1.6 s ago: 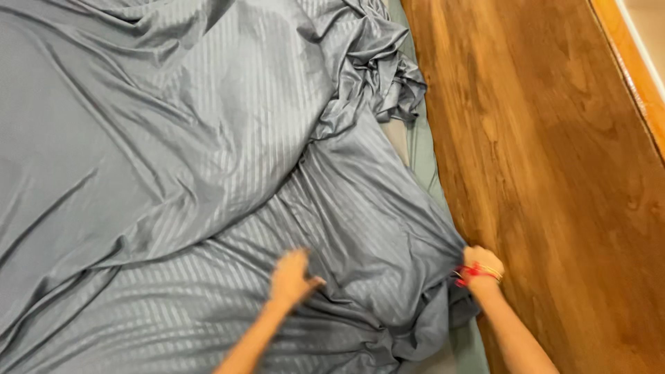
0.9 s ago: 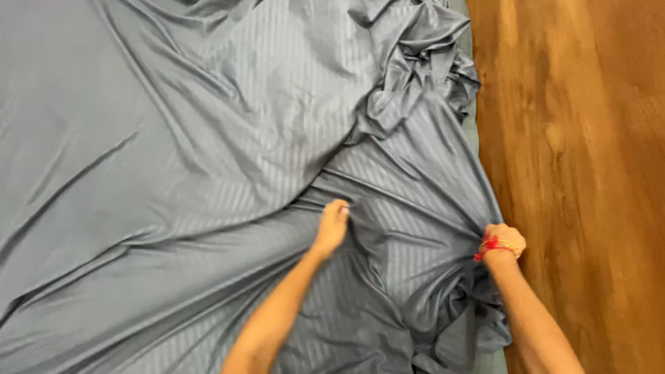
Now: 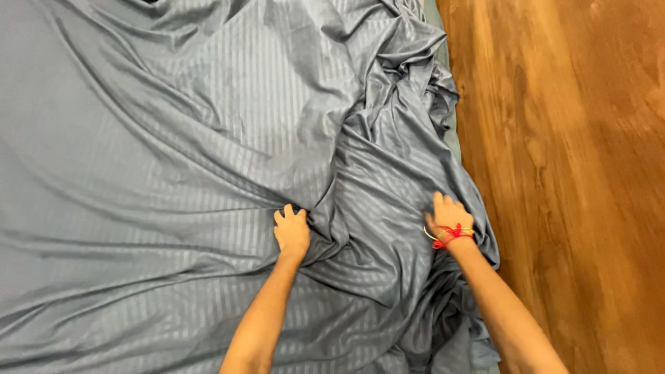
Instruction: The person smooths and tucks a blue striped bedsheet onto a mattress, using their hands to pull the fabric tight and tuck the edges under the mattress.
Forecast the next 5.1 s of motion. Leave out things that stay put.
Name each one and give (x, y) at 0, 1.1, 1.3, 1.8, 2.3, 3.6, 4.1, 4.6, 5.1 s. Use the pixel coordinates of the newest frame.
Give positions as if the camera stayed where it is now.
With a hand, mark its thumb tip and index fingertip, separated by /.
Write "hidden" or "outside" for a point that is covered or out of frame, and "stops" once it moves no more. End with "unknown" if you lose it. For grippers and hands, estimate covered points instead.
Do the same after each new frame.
blue striped bedsheet: (229, 187) (201, 177) (210, 170) (228, 144) (235, 138) (222, 233) (180, 290) (91, 296) outside
left hand: (303, 219)/(303, 210) (274, 242)/(274, 177) (271, 245)/(277, 176) (268, 244)/(274, 174) (266, 244)/(274, 175) outside outside outside outside
right hand: (432, 212)/(441, 195) (449, 211)/(457, 203) (412, 176)/(418, 170) (455, 170)/(456, 170) (461, 151)/(467, 151) outside outside outside outside

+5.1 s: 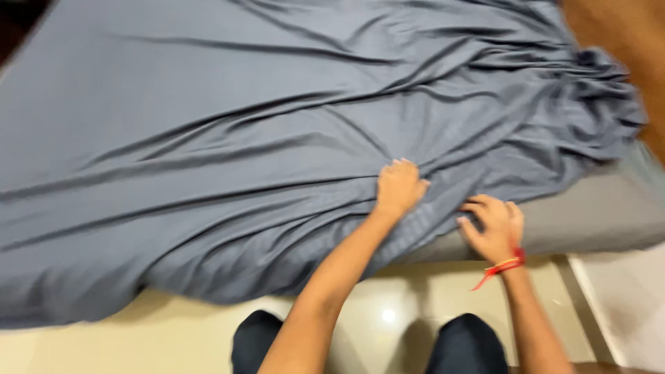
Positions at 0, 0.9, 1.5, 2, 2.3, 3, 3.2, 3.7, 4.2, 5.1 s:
blue striped bedsheet: (291, 125) (209, 139) (280, 116) (342, 92) (358, 86) (375, 118) (372, 118) (336, 129) (300, 137) (238, 128)
left hand: (430, 179)/(411, 162) (332, 272)/(325, 271) (365, 247)/(363, 206) (403, 242)/(417, 188) (401, 240)/(414, 188) (404, 249)/(415, 196) (406, 249)/(418, 197) (404, 254)/(414, 202) (404, 232)/(396, 233) (234, 253)/(236, 243)
right hand: (459, 223)/(464, 211) (508, 214)/(511, 218) (469, 246)/(474, 254) (577, 234)/(594, 244) (647, 259)/(652, 255) (632, 223)/(648, 240) outside (663, 228)/outside (643, 243)/(650, 253) (376, 258)/(384, 256)

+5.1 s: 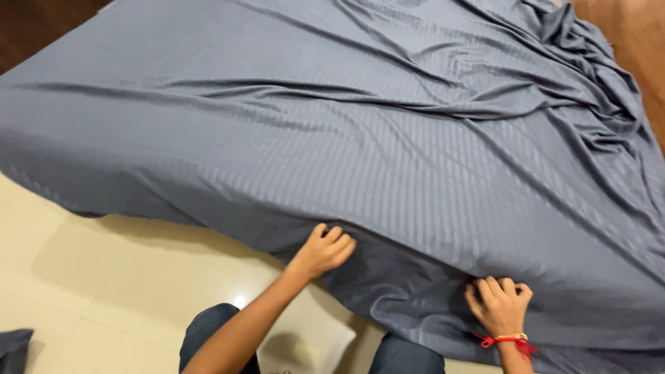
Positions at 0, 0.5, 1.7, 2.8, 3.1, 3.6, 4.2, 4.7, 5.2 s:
blue striped bedsheet: (364, 140) (368, 139) (335, 111) (238, 71) (193, 64) (156, 65) (174, 56) (180, 73) (188, 69)
left hand: (346, 250)/(350, 241) (356, 253)/(358, 250) (258, 193)/(252, 190) (114, 201)/(108, 210) (118, 203)/(128, 197) (37, 249)/(48, 232) (94, 218)/(96, 213) (144, 192)/(145, 189) (123, 207)/(131, 211)
right hand: (471, 284)/(480, 282) (493, 262)/(495, 256) (308, 203)/(311, 180) (279, 144)/(287, 134) (277, 129)/(292, 115) (217, 144)/(224, 130) (163, 128)/(164, 120) (153, 133)/(158, 130) (160, 134)/(166, 131)

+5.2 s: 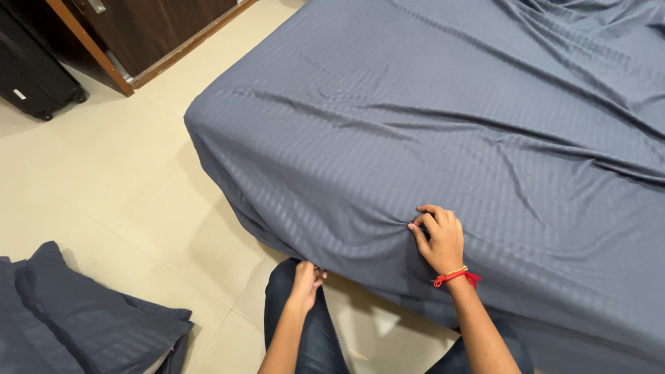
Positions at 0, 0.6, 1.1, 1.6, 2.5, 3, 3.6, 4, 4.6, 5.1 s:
blue striped bedsheet: (447, 151) (457, 183) (457, 206) (461, 214) (474, 211) (457, 191) (468, 181) (477, 175) (486, 213) (552, 271)
left hand: (315, 255)/(320, 262) (284, 300)/(268, 311) (343, 286)/(304, 252) (308, 269)/(300, 248) (288, 227)/(290, 222) (254, 221)/(254, 207) (259, 212)/(263, 210) (310, 194)/(321, 159) (313, 261)/(314, 223) (380, 298)/(381, 265)
right hand: (410, 226)/(418, 225) (441, 279)/(451, 279) (443, 321)/(444, 306) (449, 333)/(457, 328) (434, 298)/(441, 295) (405, 293)/(398, 238) (403, 283)/(405, 228) (404, 281)/(414, 231) (464, 329)/(476, 300) outside

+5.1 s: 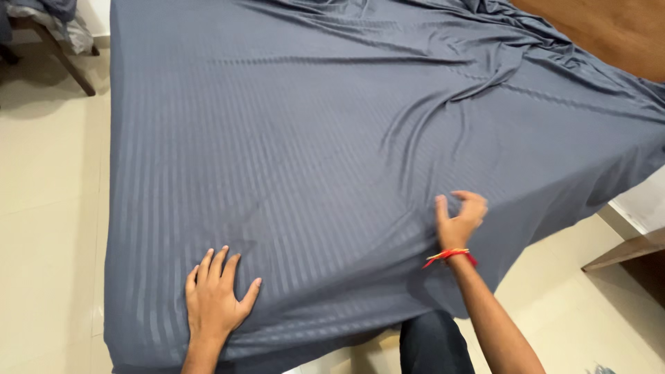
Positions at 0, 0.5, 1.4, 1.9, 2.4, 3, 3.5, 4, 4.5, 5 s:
blue striped bedsheet: (343, 151) (374, 143) (364, 138) (372, 143) (369, 144) (277, 165) (232, 174) (241, 181) (248, 171) (227, 163)
left hand: (257, 279)/(235, 254) (266, 244)/(248, 219) (407, 256)/(395, 211) (404, 257)/(400, 213) (397, 268)/(404, 219) (140, 370)/outside outside outside outside/(97, 370) (57, 362)/(93, 323)
right hand: (440, 199)/(454, 196) (523, 221)/(522, 225) (548, 224)/(538, 233) (552, 225)/(540, 234) (554, 221)/(544, 226) (305, 316)/(311, 287) (239, 362)/outside (234, 342)/(225, 340) (226, 327)/(221, 326) (181, 317)/(171, 304)

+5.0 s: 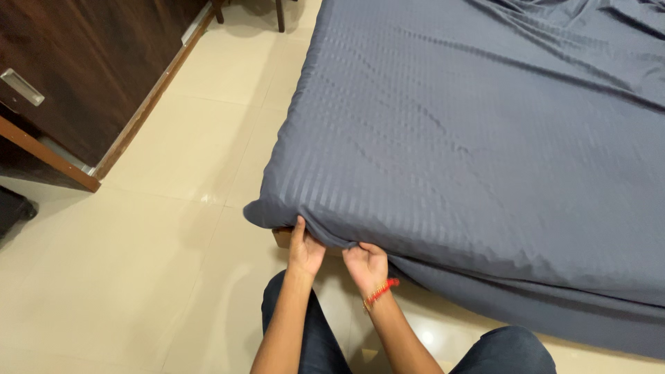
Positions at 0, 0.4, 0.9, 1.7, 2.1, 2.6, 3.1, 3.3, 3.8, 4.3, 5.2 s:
blue striped bedsheet: (473, 151) (470, 138) (464, 125) (425, 120) (429, 133) (433, 134) (434, 140) (443, 140) (452, 138) (431, 130) (430, 153)
left hand: (298, 220)/(313, 209) (294, 224)/(286, 222) (292, 172)/(294, 176) (308, 250)/(295, 242) (312, 235)/(308, 238) (317, 243)/(310, 237) (314, 243)/(315, 239) (285, 256)/(282, 253) (278, 188)/(266, 188) (255, 182)/(258, 199) (239, 177)/(245, 194)
right hand: (363, 244)/(359, 231) (357, 239)/(357, 238) (365, 215)/(361, 211) (381, 242)/(369, 240) (399, 251)/(387, 238) (396, 250)/(390, 249) (401, 241)/(369, 218) (396, 257)/(381, 252) (408, 241)/(385, 234) (384, 229)/(378, 227) (296, 259)/(310, 216)

